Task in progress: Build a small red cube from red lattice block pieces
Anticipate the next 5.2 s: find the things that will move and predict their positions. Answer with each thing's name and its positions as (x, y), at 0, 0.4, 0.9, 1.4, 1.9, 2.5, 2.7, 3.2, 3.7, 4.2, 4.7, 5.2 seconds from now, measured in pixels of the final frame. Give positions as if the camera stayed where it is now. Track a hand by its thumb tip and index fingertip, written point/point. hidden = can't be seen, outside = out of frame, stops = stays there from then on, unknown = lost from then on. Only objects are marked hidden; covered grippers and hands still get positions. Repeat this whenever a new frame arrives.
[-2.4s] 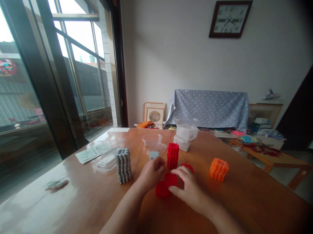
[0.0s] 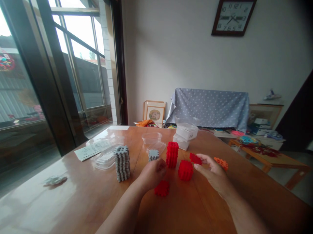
red lattice piece: (195, 159) (187, 161) (189, 160) hidden hidden hidden hidden hidden hidden (184, 157) (188, 149) (175, 168)
left hand: (163, 171)/(166, 170) (171, 180)/(175, 178) (178, 187)/(184, 181) (177, 186)/(179, 184) (176, 184)/(179, 184) (176, 185)/(178, 184) (176, 184)/(178, 184) (176, 184)/(178, 184) (176, 184)/(177, 184) (176, 184)/(177, 183) (177, 167)/(177, 170) (173, 166)/(170, 160)
right hand: (195, 164)/(196, 156) (189, 166)/(190, 157) (192, 157)/(190, 155) unknown

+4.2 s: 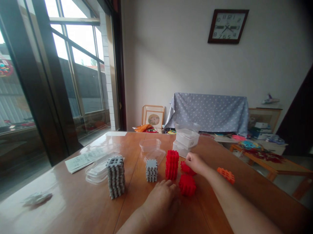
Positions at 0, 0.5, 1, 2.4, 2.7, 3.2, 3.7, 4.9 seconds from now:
red lattice piece: (189, 172) (189, 172) (189, 172) (189, 172) (189, 172) hidden hidden (196, 172)
red lattice piece: (185, 166) (189, 159) (176, 183) (187, 180) stops
left hand: (177, 203)/(179, 202) (177, 182)/(178, 185) (173, 181)/(170, 173) (172, 178)/(169, 176) (172, 177)/(170, 177) (172, 176)/(170, 176) (173, 177)/(170, 177) (174, 174)/(177, 176)
right hand: (188, 163)/(188, 163) (195, 160)/(194, 156) (182, 191)/(179, 175) (195, 181)/(193, 171) (198, 169)/(193, 162) (185, 170)/(189, 170) (191, 160)/(191, 162) (195, 179)/(192, 165)

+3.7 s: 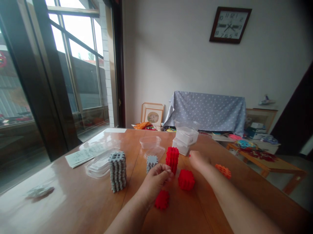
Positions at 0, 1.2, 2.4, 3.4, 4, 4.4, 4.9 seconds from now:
red lattice piece: hidden (193, 167) (188, 172) (189, 174) hidden hidden hidden
red lattice piece: (162, 198) (162, 198) (162, 198) (161, 198) (190, 167) (189, 172) (189, 172)
left hand: (174, 171)/(170, 172) (175, 169)/(177, 171) (176, 169)/(182, 173) (169, 170)/(168, 172) (167, 180)/(167, 178) (163, 196)/(167, 193) (166, 215)/(167, 193)
right hand: (190, 156)/(190, 158) (194, 174)/(192, 161) (191, 177)/(189, 166) (167, 211)/(161, 198) (194, 175)/(191, 166) (194, 177)/(190, 169) (196, 174)/(191, 166)

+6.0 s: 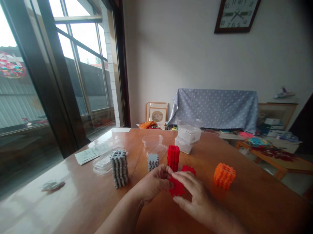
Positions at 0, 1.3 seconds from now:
red lattice piece: (176, 187) (188, 170)
left hand: (175, 187)/(172, 175) (175, 170)/(183, 173)
right hand: (178, 196)/(172, 175) (194, 172)/(193, 161)

